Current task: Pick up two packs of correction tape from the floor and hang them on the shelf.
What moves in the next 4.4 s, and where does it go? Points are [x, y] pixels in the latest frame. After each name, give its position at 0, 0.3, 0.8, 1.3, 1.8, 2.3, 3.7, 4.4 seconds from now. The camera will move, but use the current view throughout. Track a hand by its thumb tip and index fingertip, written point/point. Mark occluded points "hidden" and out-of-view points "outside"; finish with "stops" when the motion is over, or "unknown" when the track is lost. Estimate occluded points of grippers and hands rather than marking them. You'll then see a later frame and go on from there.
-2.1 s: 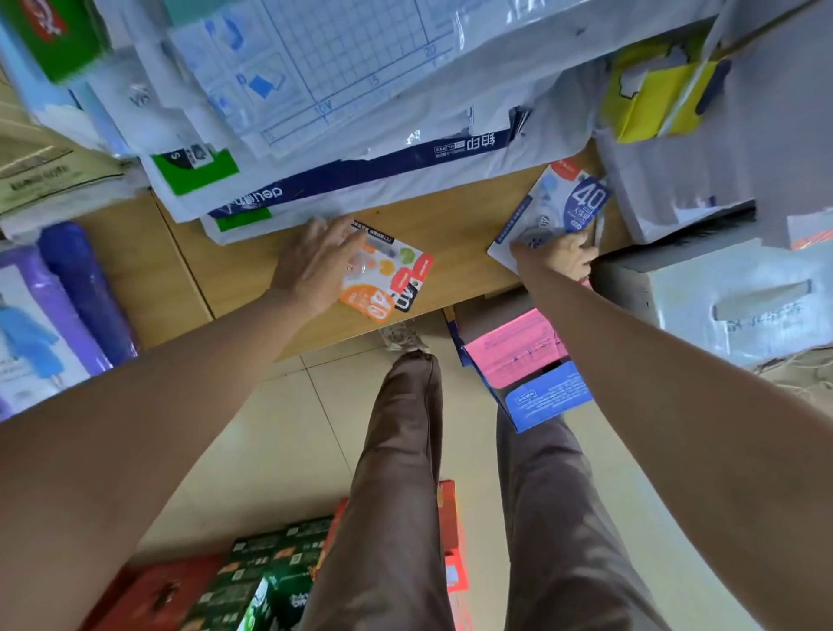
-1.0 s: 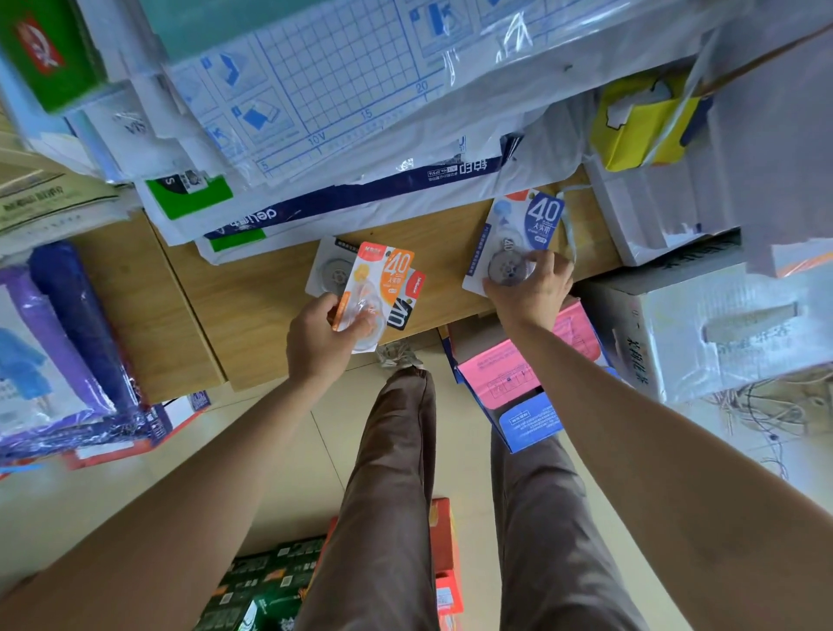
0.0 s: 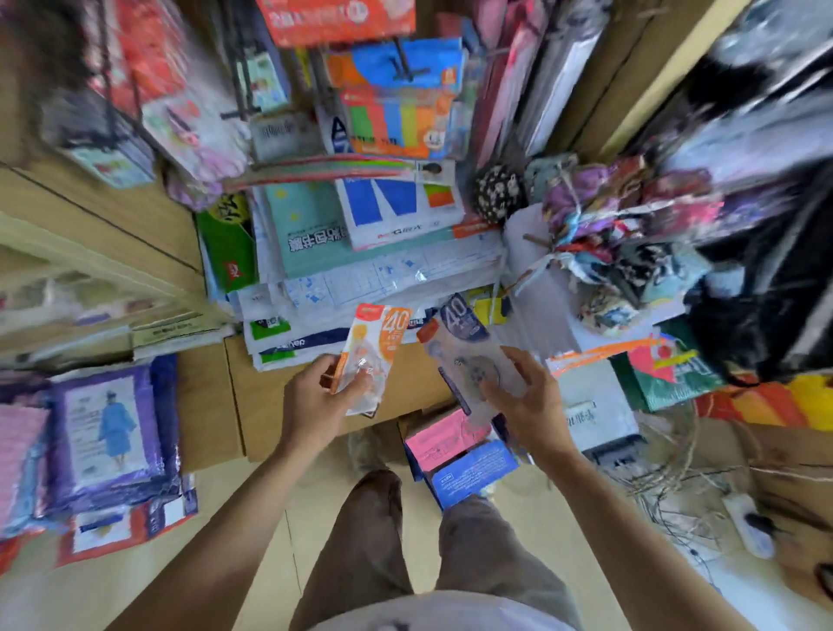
orange correction tape pack: [371, 356] [361, 280] outside hidden hidden hidden hidden hidden
blue correction tape pack: [471, 358] [522, 310] hidden hidden hidden hidden hidden hidden
left hand: [366, 378]/[355, 379] [349, 323]/[325, 324] unknown
right hand: [482, 384]/[490, 357] [535, 348]/[546, 317] unknown

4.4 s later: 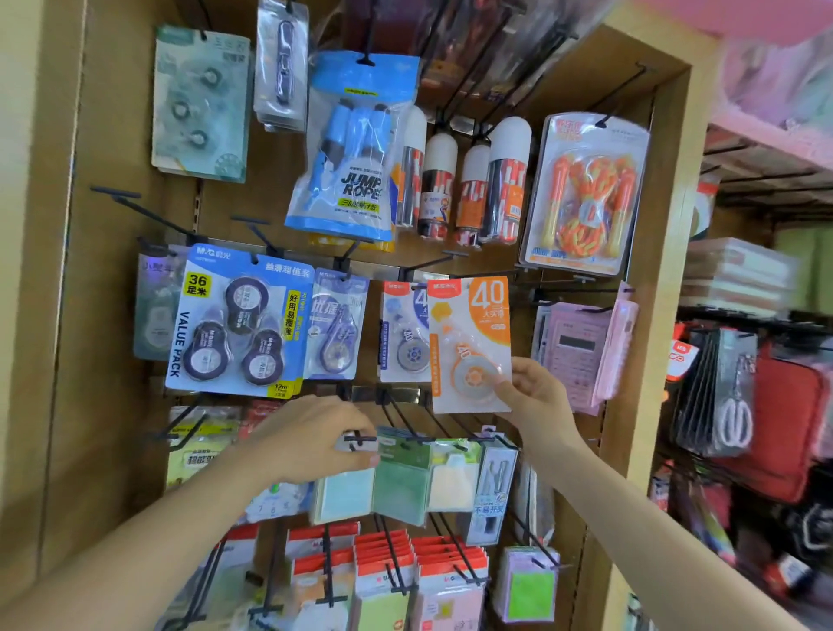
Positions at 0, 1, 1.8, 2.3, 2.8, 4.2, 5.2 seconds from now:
orange correction tape pack: [470, 345] [428, 333] [410, 340] stops
left hand: [384, 456]/[373, 436] [365, 453]/[369, 434] [360, 463]/[369, 430] outside outside unknown
right hand: [491, 376]/[492, 366] [448, 354]/[453, 349] [475, 465]/[468, 443] outside outside outside outside

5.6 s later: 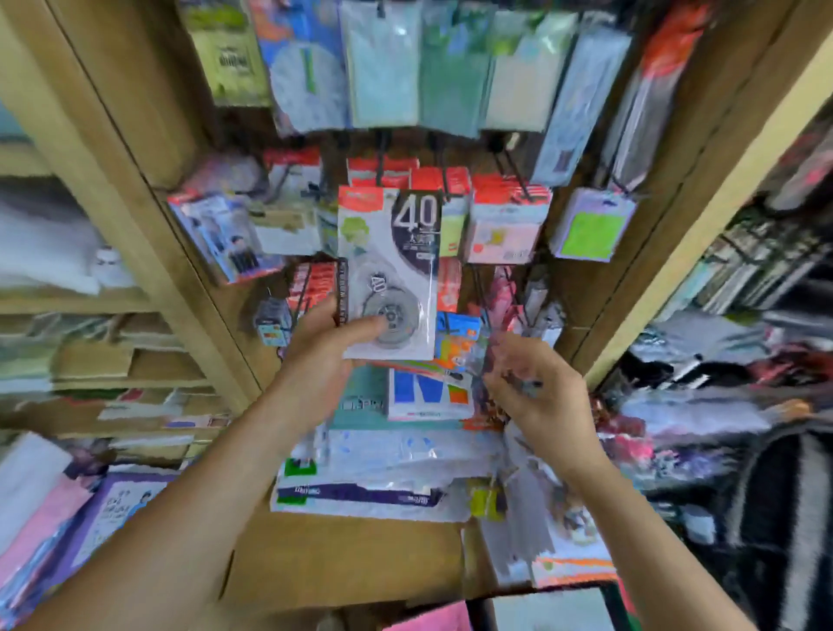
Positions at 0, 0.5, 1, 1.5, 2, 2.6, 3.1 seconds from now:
black correction tape pack: [388, 273] outside outside outside outside outside outside
left hand: [389, 337]/[390, 303] outside outside outside outside outside [425, 21]/[409, 10]
right hand: [488, 377]/[494, 346] [540, 41]/outside outside outside outside outside outside

